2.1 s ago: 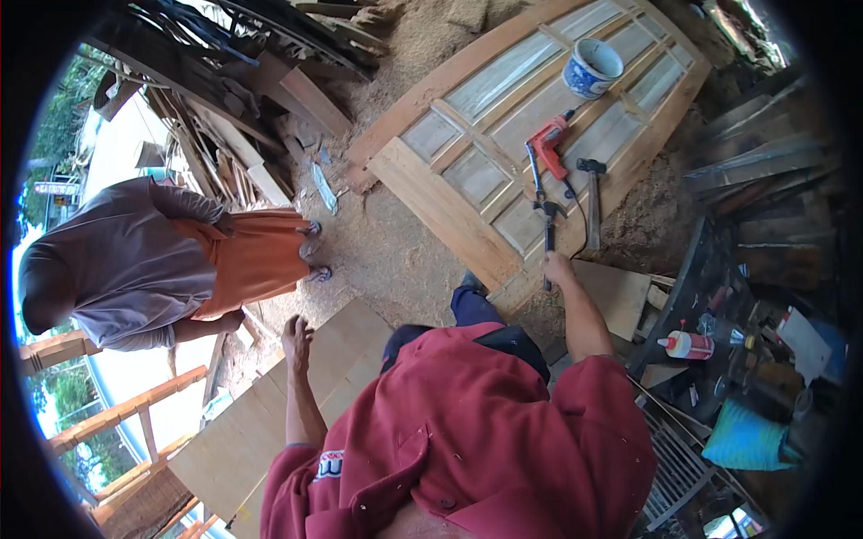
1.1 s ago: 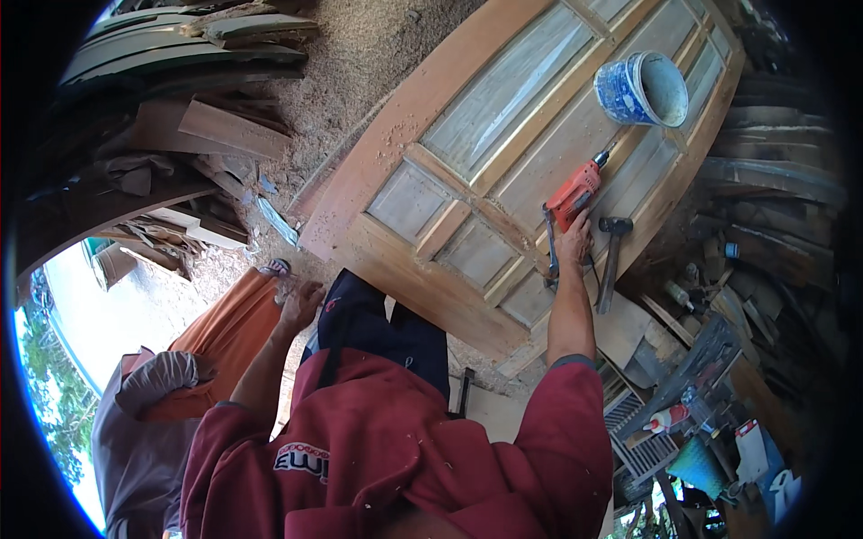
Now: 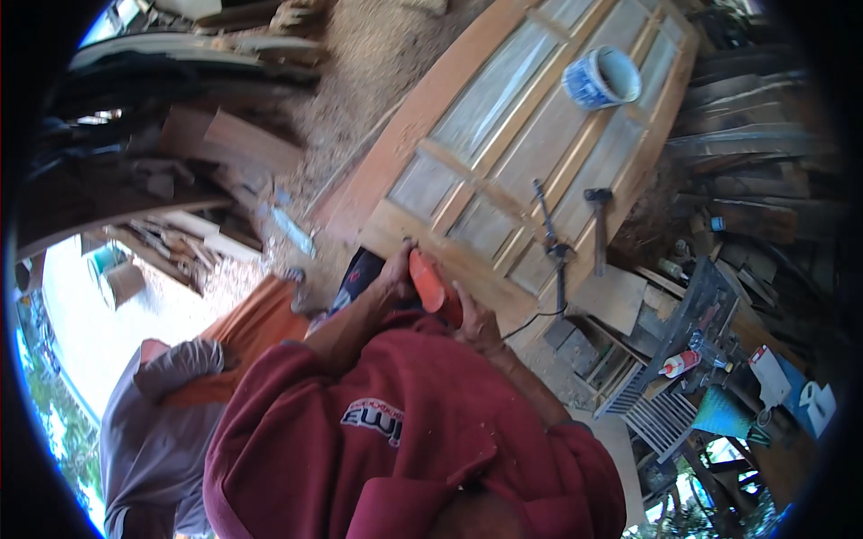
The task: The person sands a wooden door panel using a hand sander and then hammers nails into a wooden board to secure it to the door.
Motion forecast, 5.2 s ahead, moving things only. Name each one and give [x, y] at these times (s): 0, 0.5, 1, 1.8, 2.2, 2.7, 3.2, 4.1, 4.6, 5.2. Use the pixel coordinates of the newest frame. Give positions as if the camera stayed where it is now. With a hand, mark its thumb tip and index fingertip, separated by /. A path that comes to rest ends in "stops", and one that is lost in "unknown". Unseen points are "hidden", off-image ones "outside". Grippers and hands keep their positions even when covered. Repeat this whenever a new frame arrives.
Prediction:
orange corded power drill: [430, 284] [395, 269] [394, 268] [391, 266] [385, 263] [395, 259] [409, 253] [400, 251] [411, 265] [398, 268]
left hand: [413, 237]/[428, 253] [376, 221]/[390, 234] [376, 223]/[382, 227] [371, 218]/[379, 225] [372, 218]/[380, 223] [375, 215]/[382, 220] [380, 215]/[388, 220] [376, 214]/[384, 217] [373, 220]/[384, 224] [362, 226]/[373, 231]
right hand: [443, 321]/[461, 279] [399, 291]/[390, 245] [392, 285]/[385, 234] [384, 277]/[384, 228] [375, 271]/[379, 224] [380, 266]/[381, 218] [392, 257]/[387, 212] [391, 254]/[383, 211] [391, 266]/[378, 217] [383, 277]/[373, 230]

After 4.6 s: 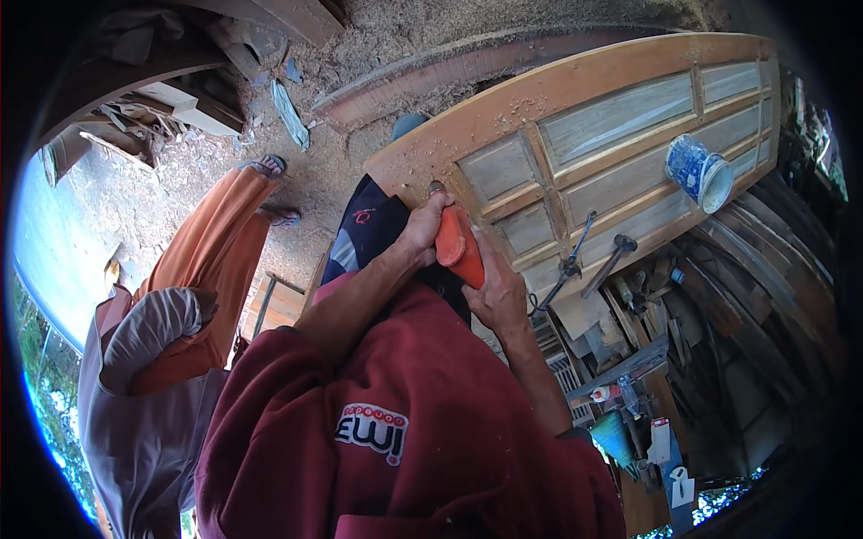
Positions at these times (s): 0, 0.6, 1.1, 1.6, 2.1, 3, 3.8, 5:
orange corded power drill: [457, 244] [434, 237] [432, 240] [430, 239] [425, 229] [408, 211] [426, 254] [515, 354]
left hand: [449, 193]/[458, 202] [429, 190]/[439, 200] [427, 193]/[438, 203] [426, 192]/[438, 201] [423, 183]/[429, 193] [408, 172]/[425, 188] [424, 203]/[439, 216] [525, 333]/[520, 334]
right hand: [467, 279]/[480, 222] [446, 278]/[458, 223] [442, 278]/[454, 225] [440, 274]/[453, 223] [435, 270]/[449, 213] [433, 254]/[439, 211] [441, 295]/[452, 250] [509, 372]/[530, 355]

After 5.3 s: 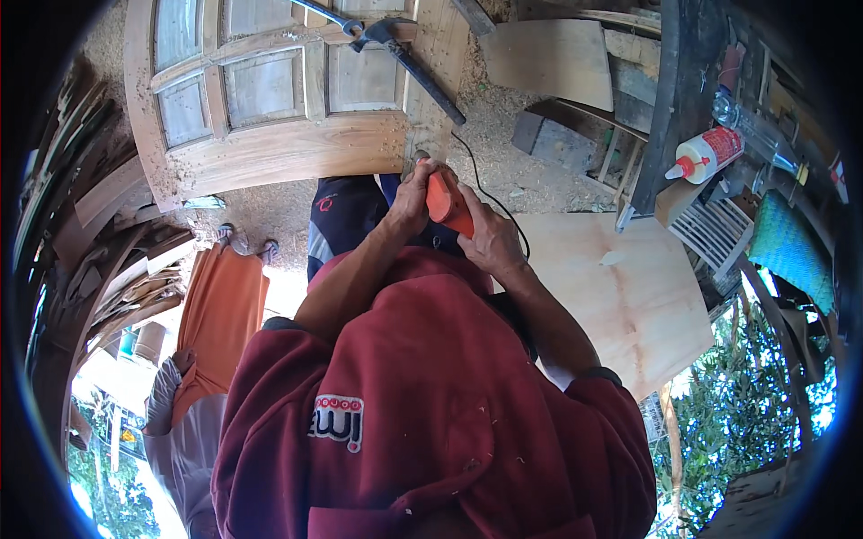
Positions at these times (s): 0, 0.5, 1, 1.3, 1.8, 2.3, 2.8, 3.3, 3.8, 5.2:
orange corded power drill: [446, 203] [446, 198] [445, 195] [444, 192] [442, 187] [441, 193] [476, 263] [497, 338] [572, 357] [749, 200]
left hand: [432, 162]/[445, 168] [439, 161]/[446, 166] [439, 160]/[446, 163] [436, 157]/[443, 160] [432, 152]/[441, 156] [432, 158]/[441, 164] [461, 166]/[483, 204] [522, 223]/[519, 264] [602, 267]/[590, 273] [462, 252]/[450, 235]
right hand: [461, 237]/[467, 183] [456, 233]/[466, 179] [460, 226]/[466, 175] [459, 221]/[463, 171] [459, 215]/[458, 166] [462, 227]/[461, 172] [496, 322]/[513, 255] [510, 387]/[526, 359] [535, 383]/[559, 346] [726, 174]/[742, 178]

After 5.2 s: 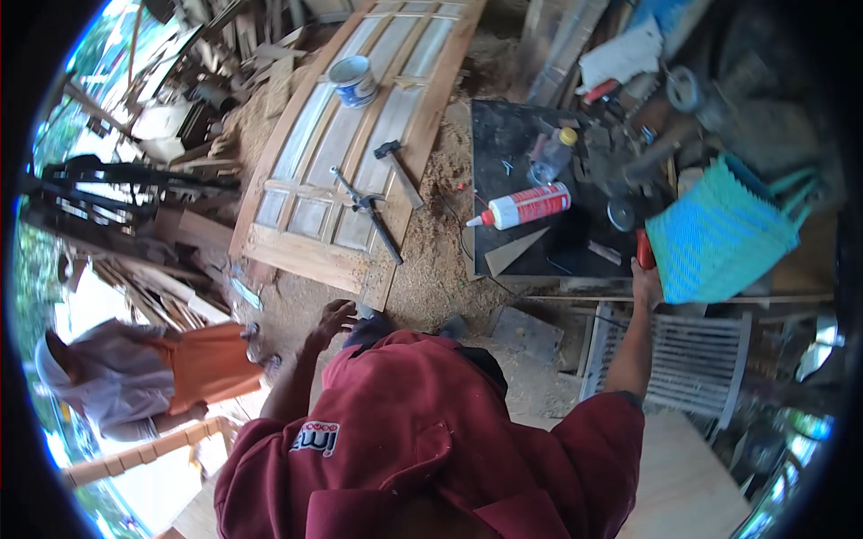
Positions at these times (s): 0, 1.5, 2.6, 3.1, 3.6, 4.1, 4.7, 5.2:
orange corded power drill: [645, 249] [478, 90] [522, 105] [507, 109] stops
blue and white plastic bucket: [352, 81] [352, 81] [352, 81] [352, 81] [367, 86] [385, 87] [340, 116] [340, 116]
small wooden pegs: hidden hidden hidden hidden hidden hidden [351, 115] [332, 100]
left hand: [352, 301]/[356, 303] [258, 353]/[264, 361] [305, 305]/[312, 312] [301, 182]/[299, 180] [317, 164]/[310, 160] [314, 167]/[308, 164] [314, 166]/[308, 163] [299, 154]/[298, 153]
right hand: [635, 259]/[661, 255] [469, 106]/[506, 94] [511, 122]/[538, 102] [394, 95]/[395, 82] [379, 73]/[380, 71] [382, 82]/[385, 79] [351, 116]/[354, 114] [330, 103]/[334, 102]

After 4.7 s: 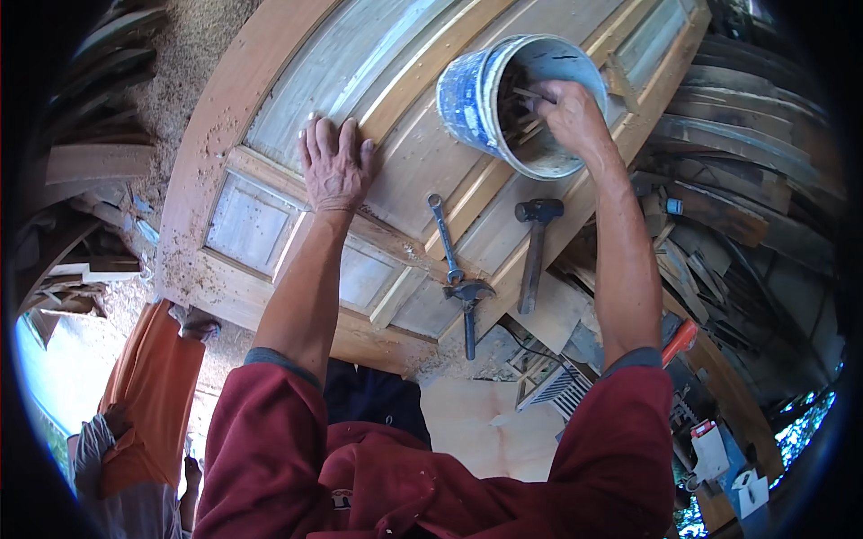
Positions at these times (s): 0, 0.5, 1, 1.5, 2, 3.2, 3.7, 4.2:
black-handled claw hammer: [469, 313] [469, 313] [469, 313] [469, 313] [475, 318] [234, 275] [205, 309] [211, 297]
small wooden pegs: [531, 94] [578, 101] [405, 237] [356, 314] [209, 295] [184, 255] hidden hidden
left hand: [371, 141]/[354, 119] [366, 137]/[353, 115] [394, 251]/[397, 240] [344, 324]/[351, 312] [211, 295]/[210, 289] [187, 256]/[182, 251] stops
right hand: [537, 106]/[532, 90] [574, 115]/[566, 97] [413, 244]/[399, 225] [369, 320]/[384, 315] [465, 289]/[481, 274] [275, 308]/[265, 284] [224, 308]/[206, 292] [226, 297]/[211, 281]

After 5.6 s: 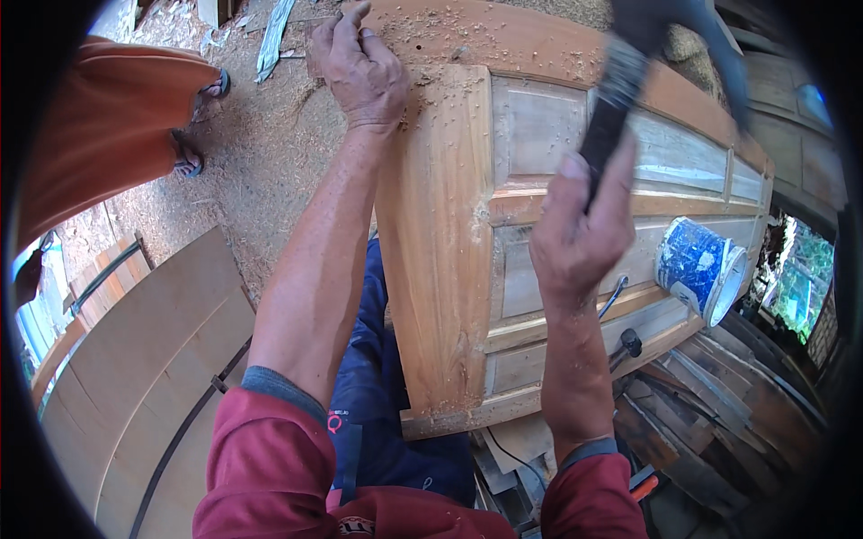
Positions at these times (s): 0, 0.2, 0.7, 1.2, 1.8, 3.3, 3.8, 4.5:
black-handled claw hammer: [623, 78] [508, 80] [556, 86] [600, 93] [558, 115] [529, 68] [521, 63] [520, 56]
left hand: [368, 30]/[368, 8] [364, 31]/[361, 7] [378, 32]/[380, 5] [377, 32]/[378, 5] [420, 44]/[416, 30] [419, 41]/[422, 30] [423, 42]/[429, 32] [420, 50]/[421, 40]
right hand: [547, 153]/[595, 110] [532, 154]/[564, 112] [529, 158]/[568, 120] [540, 159]/[580, 119] [530, 182]/[552, 152] [521, 148]/[549, 106] [520, 143]/[549, 96] [511, 137]/[541, 85]

